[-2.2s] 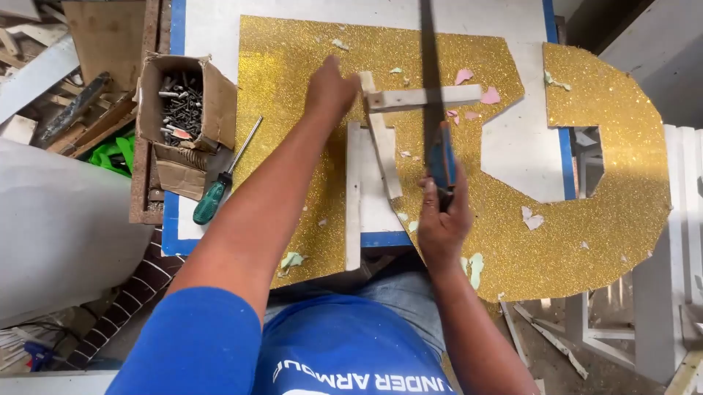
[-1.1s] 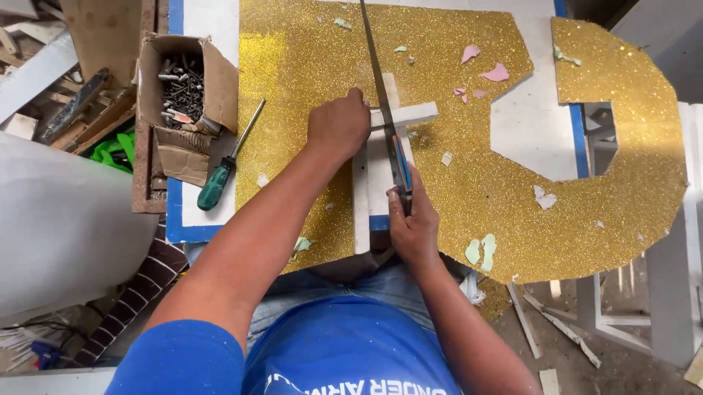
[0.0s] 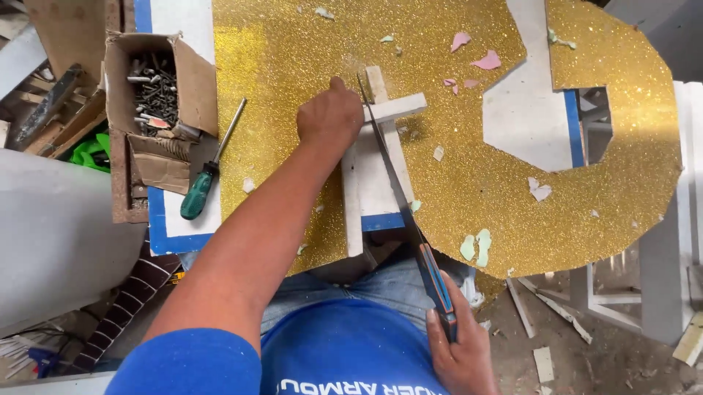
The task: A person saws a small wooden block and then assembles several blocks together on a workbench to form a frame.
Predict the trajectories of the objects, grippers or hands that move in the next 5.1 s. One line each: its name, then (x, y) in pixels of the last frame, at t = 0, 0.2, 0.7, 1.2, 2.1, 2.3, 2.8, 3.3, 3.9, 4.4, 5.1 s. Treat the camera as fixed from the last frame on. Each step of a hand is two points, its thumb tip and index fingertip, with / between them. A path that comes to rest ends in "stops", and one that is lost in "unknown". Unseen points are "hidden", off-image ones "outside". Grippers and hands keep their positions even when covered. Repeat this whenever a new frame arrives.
hand saw with blue handle: (410, 219) (394, 177) (382, 96) (431, 124) (375, 104) (377, 103) (420, 224) (370, 98) (393, 157) (419, 223) (415, 214)
white wooden block: (398, 108) (396, 105) (413, 103) (458, 131) (405, 111) (408, 106) (407, 109) (400, 100) (403, 106) stops
long wooden strip with angled end: (391, 137) (391, 137) (390, 140) (389, 142) (376, 149) stops
left hand: (339, 98)/(336, 94) (338, 98)/(336, 95) (367, 76)/(352, 76) (388, 99)/(373, 71) (360, 100)/(346, 100) (358, 101)/(347, 104) (347, 104)/(331, 85) (344, 100)/(340, 97) (347, 110)/(344, 107) (343, 107)/(343, 103) (343, 105)/(341, 98)
right hand: (429, 314)/(445, 275) (413, 255)/(425, 222) (393, 169)/(408, 135) (436, 202)/(455, 168) (396, 172)/(404, 141) (396, 169)/(406, 137) (446, 317)/(457, 281) (395, 168)/(400, 135) (418, 233)/(418, 210) (446, 310)/(454, 279) (441, 303)/(447, 272)

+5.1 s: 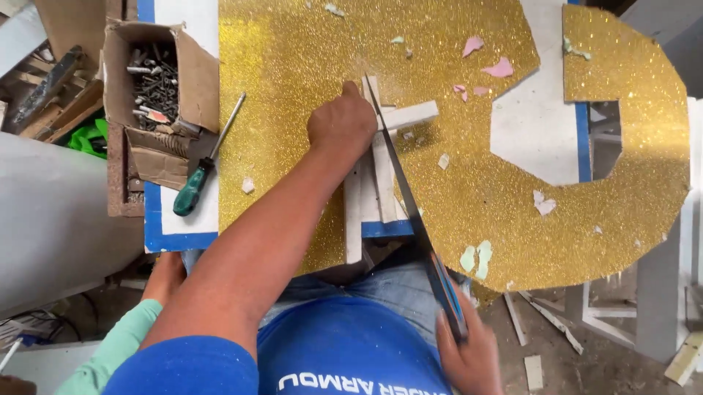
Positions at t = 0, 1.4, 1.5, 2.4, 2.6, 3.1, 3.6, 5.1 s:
hand saw with blue handle: (417, 223) (404, 178) (420, 220) (421, 219) (388, 127) (423, 223) (393, 144) (391, 141)
right hand: (439, 316)/(446, 284) (427, 264)/(438, 234) (446, 317)/(456, 284) (446, 305)/(457, 274) (410, 203)/(413, 182) (451, 314)/(461, 282) (415, 224)/(422, 199) (412, 221)/(417, 194)

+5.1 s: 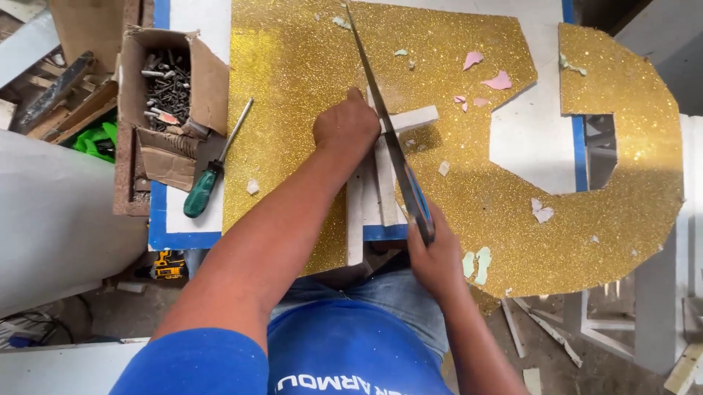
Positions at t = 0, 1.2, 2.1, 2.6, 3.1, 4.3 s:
hand saw with blue handle: (393, 145) (395, 153) (384, 117) (410, 204) (405, 192) (384, 115)
right hand: (413, 224)/(418, 197) (415, 227)/(421, 207) (402, 190)/(406, 163) (431, 289)/(441, 260) (424, 277)/(431, 252) (403, 184)/(409, 157)

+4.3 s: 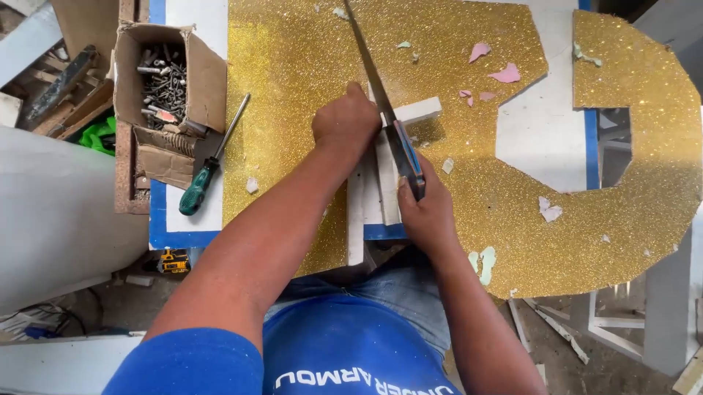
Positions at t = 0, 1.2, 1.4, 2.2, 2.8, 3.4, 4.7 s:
hand saw with blue handle: (386, 110) (419, 216) (389, 129) (381, 108) (401, 160) (420, 219) (393, 144)
right hand: (404, 182)/(411, 153) (442, 308)/(451, 279) (409, 202)/(419, 180) (403, 178)/(408, 152) (423, 240)/(430, 221) (447, 320)/(451, 290) (410, 223)/(417, 198)

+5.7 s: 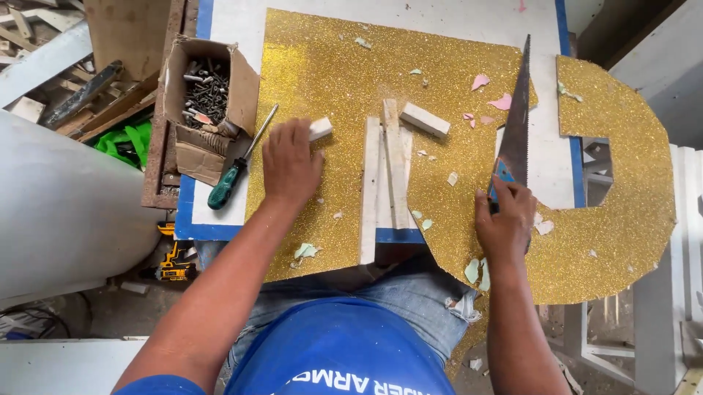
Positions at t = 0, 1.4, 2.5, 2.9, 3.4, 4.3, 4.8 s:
white wooden block: (425, 120) (443, 117) (438, 113) (432, 113) (433, 85) (395, 115) (392, 114)
long wooden strip with angled end: (394, 163) (120, 18) (258, 58) (264, 142) stops
left hand: (319, 153)/(310, 128) outside (254, 113)/(249, 95) (264, 180)/(252, 148) (348, 180)/(347, 153) (356, 127)/(363, 98) (356, 131)/(361, 95)
right hand: (481, 193)/(495, 178) (448, 141)/(454, 128) (441, 137)/(454, 120) (446, 132)/(448, 114) (438, 107)/(449, 92) (416, 130)/(427, 95) (414, 126)/(414, 110)

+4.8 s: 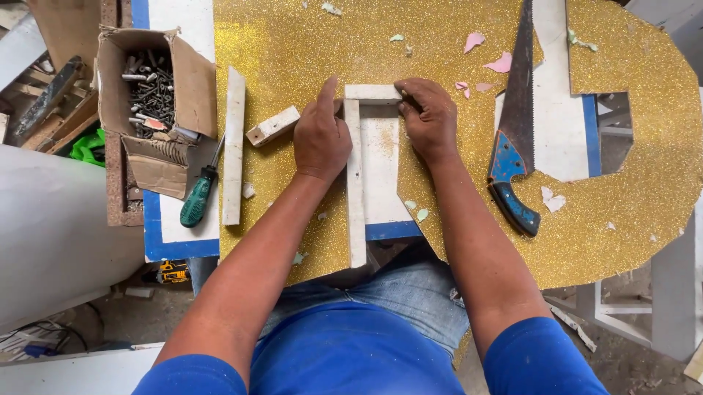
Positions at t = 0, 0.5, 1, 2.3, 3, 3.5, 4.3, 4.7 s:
white wooden block: (372, 93) (374, 95) (392, 86) (379, 79) (372, 93) stops
right hand: (399, 104)/(396, 86) (399, 109)/(411, 66) (403, 96)/(410, 77) (400, 93)/(398, 65) (391, 103)/(384, 79) (403, 108)/(401, 77) (399, 105)/(396, 83) (397, 105)/(394, 83)

